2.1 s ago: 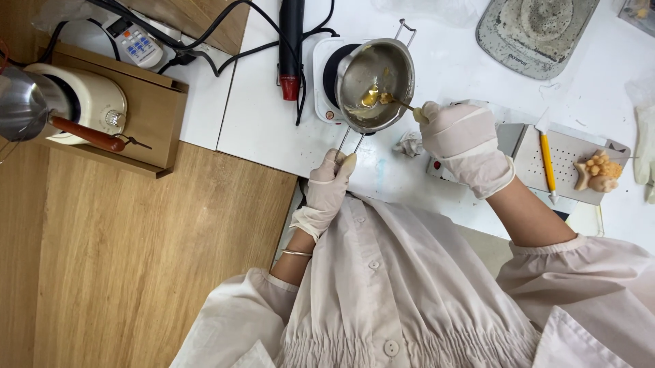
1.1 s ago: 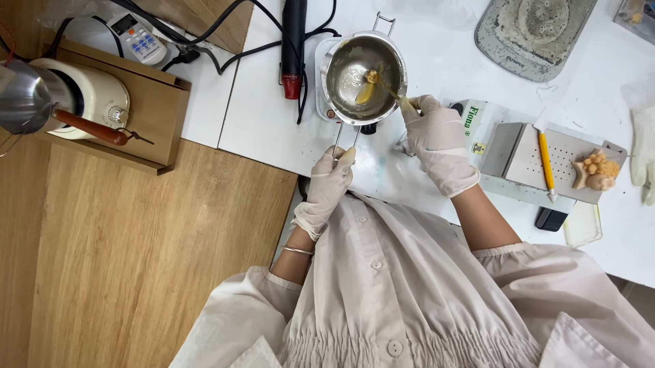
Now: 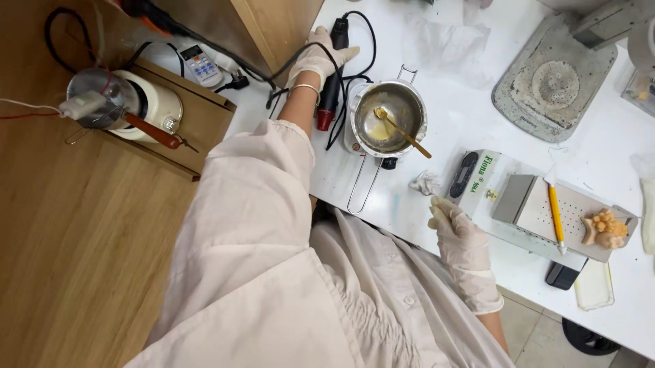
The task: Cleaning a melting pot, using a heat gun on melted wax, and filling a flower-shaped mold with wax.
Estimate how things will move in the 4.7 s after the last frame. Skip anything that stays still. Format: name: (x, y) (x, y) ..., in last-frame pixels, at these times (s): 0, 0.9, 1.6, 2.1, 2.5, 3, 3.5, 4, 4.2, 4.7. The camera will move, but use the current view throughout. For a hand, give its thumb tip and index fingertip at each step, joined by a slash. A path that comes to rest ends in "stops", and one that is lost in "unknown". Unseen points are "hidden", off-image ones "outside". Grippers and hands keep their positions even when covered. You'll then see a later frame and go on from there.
orange power strip: (138, 10) (138, 10) (187, 34) (154, 21) outside outside outside outside outside outside
left hand: (354, 46)/(324, 28) (321, 138)/(323, 138) (213, 53)/(170, 31) (191, 43)/(122, 12) (149, 3)/outside outside outside (169, 1)/(160, 5) (178, 10)/(161, 4) (371, 12)/outside
right hand: (436, 214)/(436, 200) (414, 194)/(410, 182) (397, 178)/(395, 164) (395, 184)/(392, 170) (392, 183)/(386, 167) (393, 183)/(387, 168) (387, 184)/(381, 169) (398, 193)/(390, 175) (411, 193)/(404, 176) (427, 201)/(426, 184)

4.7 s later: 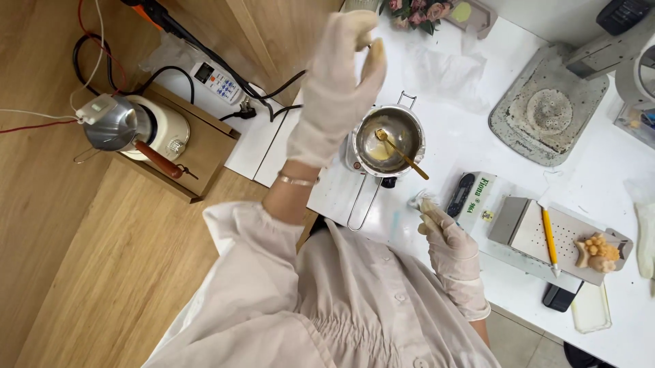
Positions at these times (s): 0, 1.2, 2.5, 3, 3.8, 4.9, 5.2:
small gold spoon: (402, 154) (402, 154) (402, 154) (402, 154) (407, 135) (396, 126) (392, 124)
black heat gun with red nozzle: hidden (303, 34) (293, 83) (340, 93) (356, 83) stops
left hand: (375, 43)/(357, 19) (307, 35)/(288, 3) (261, 83)/(264, 53) (339, 71)/(338, 61) (378, 80)/(360, 67) (378, 76)/(359, 61) (383, 80)/(362, 66)
right hand: (428, 225)/(428, 208) (374, 202)/(370, 183) (282, 187)/(280, 168) (470, 172)/(462, 166) (412, 153)/(427, 149) (404, 129)/(403, 127) (398, 129)/(398, 127)

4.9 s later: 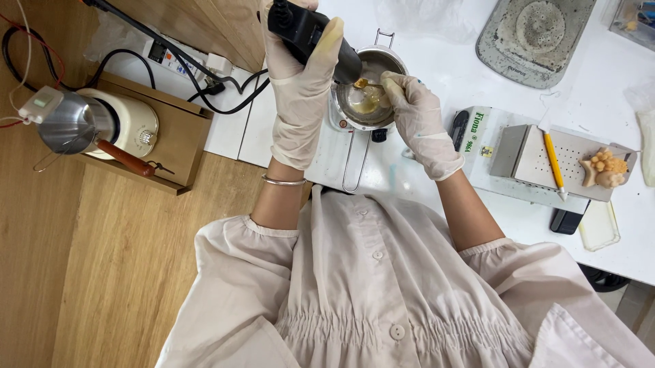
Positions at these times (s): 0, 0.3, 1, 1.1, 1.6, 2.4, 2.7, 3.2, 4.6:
small gold spoon: (375, 86) (370, 85) (379, 93) (378, 92) (391, 90) hidden hidden hidden (393, 104)
black heat gun with red nozzle: (317, 44) (321, 46) (319, 39) (324, 38) (351, 40) (357, 37) (359, 37) (359, 41) (351, 42)
left hand: (341, 32)/(313, 17) (347, 36)/(317, 23) (346, 30)/(318, 14) (353, 30)/(323, 14) (385, 32)/(359, 19) (393, 31)/(368, 20) (393, 35)/(370, 15) (392, 38)/(369, 18) (382, 36)/(358, 24)
right hand: (385, 83)/(383, 80) (379, 85)/(378, 81) (394, 94)/(384, 71) (398, 93)/(388, 72) (420, 91)/(412, 76) (421, 96)/(415, 87) (420, 98)/(416, 90) (420, 96)/(414, 93) (420, 110)/(412, 106)

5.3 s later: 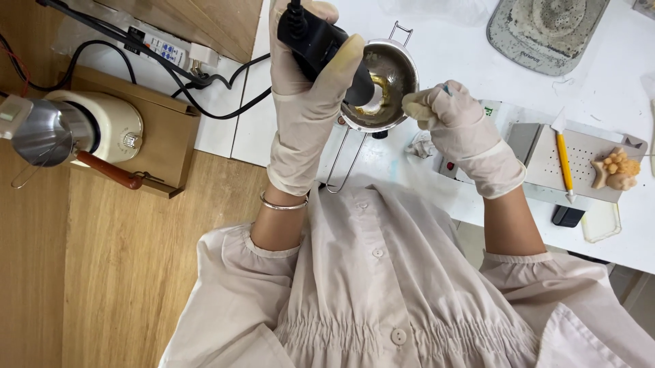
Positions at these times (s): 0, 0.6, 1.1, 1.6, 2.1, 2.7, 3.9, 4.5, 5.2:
small gold spoon: (389, 110) (394, 112) (391, 116) (386, 113) (377, 109) (386, 110) (369, 86) (384, 73) (401, 72)
black heat gun with red nozzle: (325, 56) (346, 53) (347, 45) (340, 46) (336, 40) (332, 38) (309, 17) (336, 17) (346, 20)
left hand: (361, 50)/(327, 36) (382, 56)/(338, 2) (385, 52)/outside (376, 44)/(337, 2) (374, 34)/(341, 3) (365, 29)/(334, 7) (323, 0)/outside (361, 11)/outside (384, 20)/outside
right hand: (425, 115)/(419, 112) (424, 113)/(420, 108) (421, 120)/(414, 113) (418, 119)/(410, 112) (401, 130)/(392, 112) (414, 122)/(411, 121) (375, 120)/(376, 95) (389, 106)/(392, 76) (408, 98)/(415, 77)

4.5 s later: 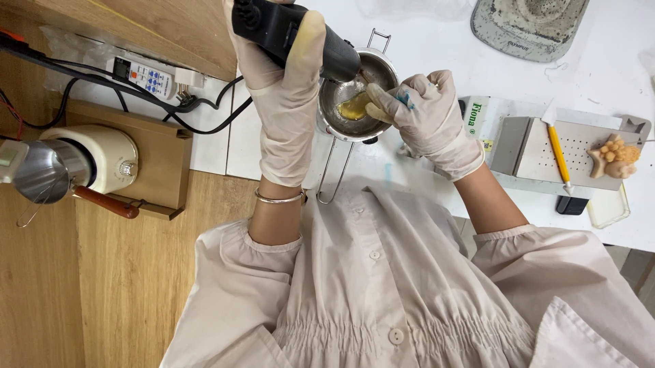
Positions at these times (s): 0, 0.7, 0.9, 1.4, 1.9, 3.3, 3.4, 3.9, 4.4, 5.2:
small gold spoon: (363, 81) (386, 75) (394, 75) hidden hidden (399, 103) (396, 102) (381, 83) (348, 69) (367, 79)
black heat gun with red nozzle: (297, 41) (315, 40) (333, 41) (361, 47) (362, 44) (281, 91) (268, 92) (231, 105) (240, 94) (234, 128)
left hand: (320, 33)/(280, 10) (345, 40)/(306, 21) (366, 47)/(321, 13) (378, 63)/(338, 42) (373, 54)/(330, 37) (239, 84)/(231, 66) (213, 87)/(213, 70) (246, 106)/(221, 98) (267, 94)/(234, 86) (293, 125)/(267, 100)
right hand: (372, 113)/(371, 83) (391, 103)/(396, 82) (401, 101)/(406, 86) (399, 100)/(397, 85) (394, 96)/(399, 93) (414, 107)/(428, 118) (416, 107)/(429, 116) (407, 124)/(404, 105) (373, 117)/(365, 98) (387, 130)/(384, 108)

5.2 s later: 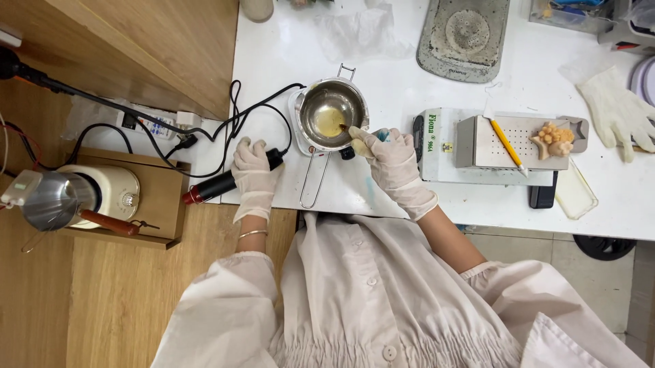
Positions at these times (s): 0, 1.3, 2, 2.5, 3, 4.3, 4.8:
small gold spoon: (346, 129) (347, 102) stops
black heat gun with red nozzle: (231, 179) (254, 147) stops
coral silicone flower mold: hidden hidden outside outside outside outside (14, 150)
left hand: (282, 162)/(258, 141) (285, 215)/(268, 200) (148, 326)/(113, 316) outside outside outside outside
right hand: (357, 147)/(351, 130) (354, 149)/(359, 124) (93, 231)/(34, 160) unknown

